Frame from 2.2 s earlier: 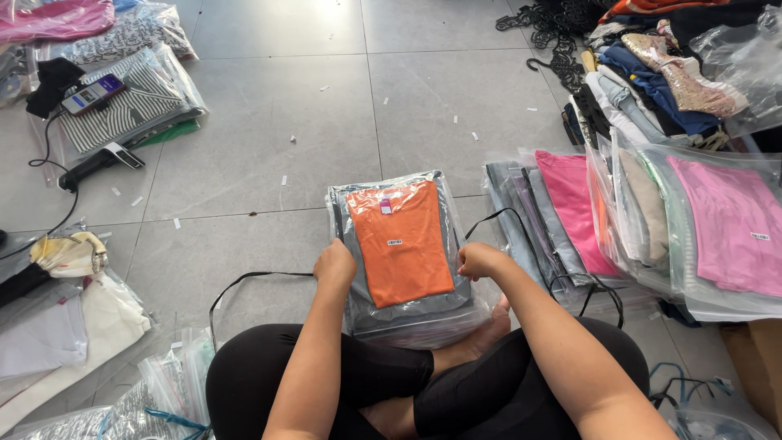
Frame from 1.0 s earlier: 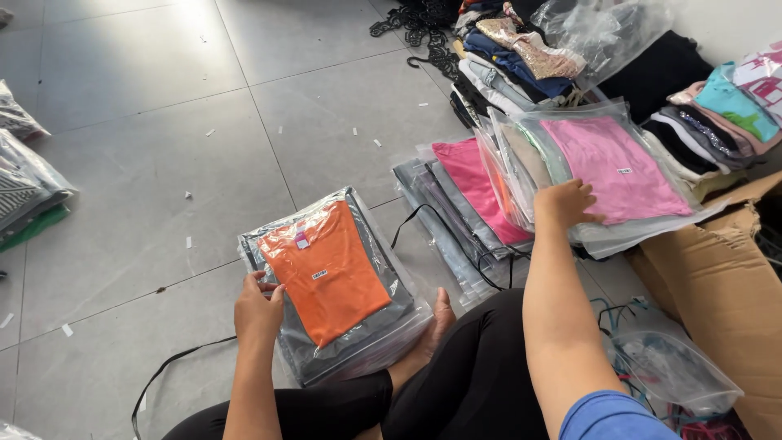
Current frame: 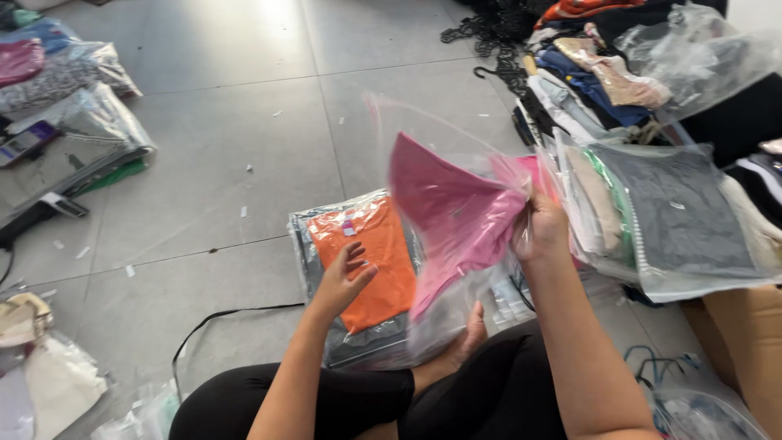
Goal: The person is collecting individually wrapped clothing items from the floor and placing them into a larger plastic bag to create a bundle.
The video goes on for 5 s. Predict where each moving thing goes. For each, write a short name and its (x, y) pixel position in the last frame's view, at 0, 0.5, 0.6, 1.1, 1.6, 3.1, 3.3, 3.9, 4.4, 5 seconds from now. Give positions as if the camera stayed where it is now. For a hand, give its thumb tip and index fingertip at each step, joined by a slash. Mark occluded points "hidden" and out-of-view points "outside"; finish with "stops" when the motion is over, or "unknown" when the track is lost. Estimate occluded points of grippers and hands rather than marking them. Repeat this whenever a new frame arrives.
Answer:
bagged pink shirt: (455, 222) (353, 289) (352, 288) (355, 284) (365, 272) (367, 272) (366, 273) (369, 269) (336, 330) (336, 330)
left hand: (377, 269)/(359, 243) (344, 250)/(311, 235) (343, 248)/(309, 238) (325, 253)/(286, 243) (328, 250)/(293, 223) (328, 254)/(308, 251) (323, 256)/(296, 239) (345, 267)/(327, 256) (350, 257)/(338, 250) (349, 258)/(344, 250)
right hand: (526, 185)/(516, 175) (420, 249)/(413, 245) (423, 250)/(419, 243) (418, 281)/(428, 273) (429, 260)/(435, 263) (394, 320)/(386, 304) (393, 340)/(376, 313) (395, 380)/(415, 370) (527, 197)/(546, 195) (635, 234)/(658, 231)

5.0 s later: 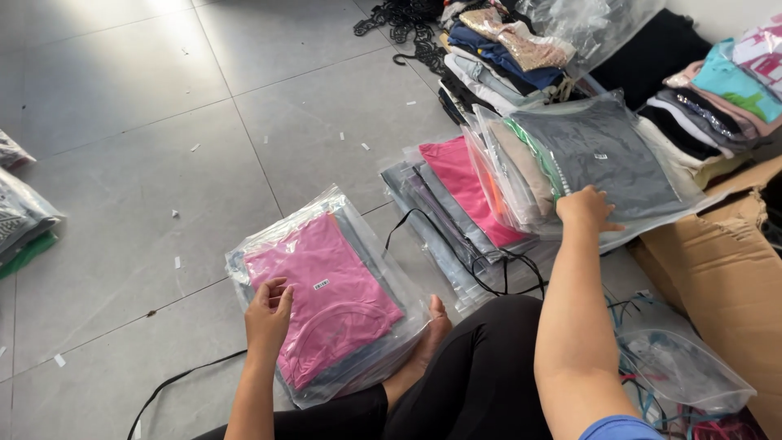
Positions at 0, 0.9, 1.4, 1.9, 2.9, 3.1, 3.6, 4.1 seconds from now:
bagged dark gray shirt: (601, 161) (412, 152) (311, 293) (313, 290) (319, 290) (321, 291) (314, 295) (309, 300)
left hand: (291, 290)/(286, 281) (305, 290)/(294, 276) (287, 278)/(261, 276) (257, 280)/(252, 262) (267, 284)/(271, 285) (281, 285)/(288, 279) (276, 331)/(244, 309) (269, 316)/(246, 296)
right hand: (573, 199)/(594, 191) (460, 158)/(457, 157) (376, 261)/(367, 246) (386, 260)/(380, 251) (378, 264)/(386, 269) (390, 276)/(390, 265) (396, 282)/(394, 273) (397, 276)/(395, 274)

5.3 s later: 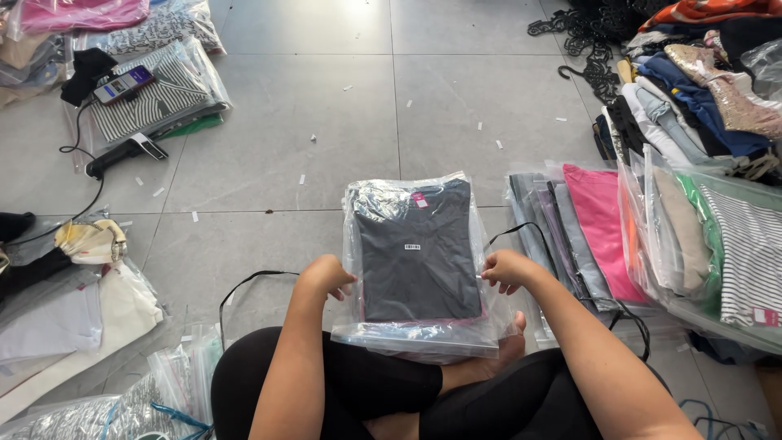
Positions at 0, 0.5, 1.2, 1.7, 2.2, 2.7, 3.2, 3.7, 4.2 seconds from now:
bagged black-and-white striped shirt: (749, 257) (749, 257) (749, 257) (749, 257) (749, 257) (749, 257) (749, 257) outside outside
left hand: (351, 276)/(347, 293) (351, 278)/(346, 288) (351, 263)/(344, 264) (417, 349)/(405, 351) (411, 291)/(411, 300) (362, 254)/(342, 252) (352, 266)/(340, 260) (384, 240)/(366, 221) (382, 247)/(375, 232)
right hand: (487, 276)/(487, 278) (489, 276)/(492, 278) (487, 275)/(491, 275) (439, 350)/(425, 342) (442, 304)/(442, 306) (475, 263)/(480, 266) (485, 244)/(496, 240) (722, 249)/(741, 256) (735, 264)/(727, 265)

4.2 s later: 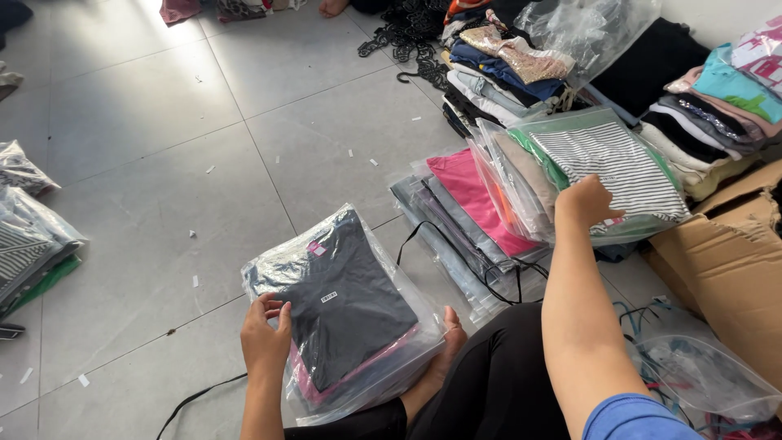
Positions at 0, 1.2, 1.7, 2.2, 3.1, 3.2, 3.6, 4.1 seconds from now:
bagged black-and-white striped shirt: (607, 169) (309, 316) (323, 294) stops
left hand: (287, 308)/(275, 297) (236, 301)/(282, 281) (289, 299)/(271, 308) (284, 322)/(262, 310) (279, 312)/(262, 312) (278, 311)/(261, 312) (273, 309)/(247, 300) (270, 307)/(264, 311)
right hand: (581, 187)/(576, 191) (363, 281)/(360, 268) (375, 286)/(377, 251) stops

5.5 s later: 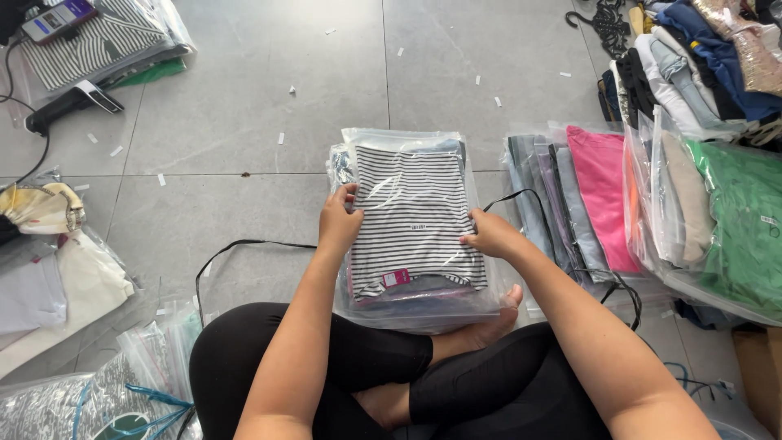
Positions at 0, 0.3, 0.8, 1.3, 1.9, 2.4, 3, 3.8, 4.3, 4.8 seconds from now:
bagged green garment: (743, 222) (743, 222) (743, 222) (743, 222) (743, 222) (743, 222) (779, 227) (380, 243) (359, 234) (416, 244)
left hand: (359, 214)/(357, 188) (356, 214)/(357, 194) (368, 215)/(341, 211) (368, 219)/(341, 206) (417, 237)/(412, 207) (412, 240)/(409, 209) (406, 222)/(401, 198) (357, 198)/(387, 198) (315, 211)/(345, 204) (309, 185)/(339, 173)
right hand: (461, 241)/(470, 218) (464, 242)/(472, 219) (467, 239)/(474, 212) (469, 241)/(474, 214) (461, 237)/(473, 204) (559, 177)/(598, 146) (722, 216)/(723, 218) (519, 200)/(513, 199) (432, 237)/(431, 210) (495, 235)/(521, 181)

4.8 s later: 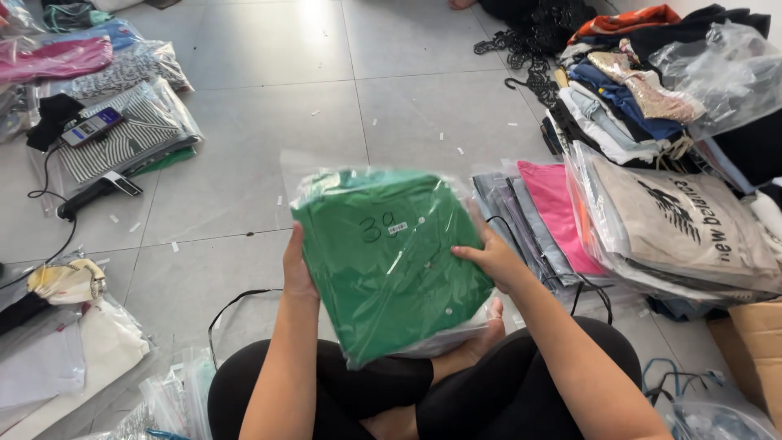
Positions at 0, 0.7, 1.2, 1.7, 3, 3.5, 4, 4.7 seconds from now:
left hand: (294, 224)/(319, 213) (345, 264)/(317, 254) (353, 292)/(322, 282) (341, 313)/(306, 302) (345, 318)/(346, 323) (345, 315)/(348, 317) (340, 309)/(346, 309) (340, 313)/(342, 308)
right hand: (458, 248)/(474, 202) (453, 272)/(453, 240) (450, 269)/(463, 263) (410, 283)/(398, 240) (364, 326)/(368, 304) (370, 339)/(364, 301) (370, 332)/(363, 303) (371, 324)/(359, 301)

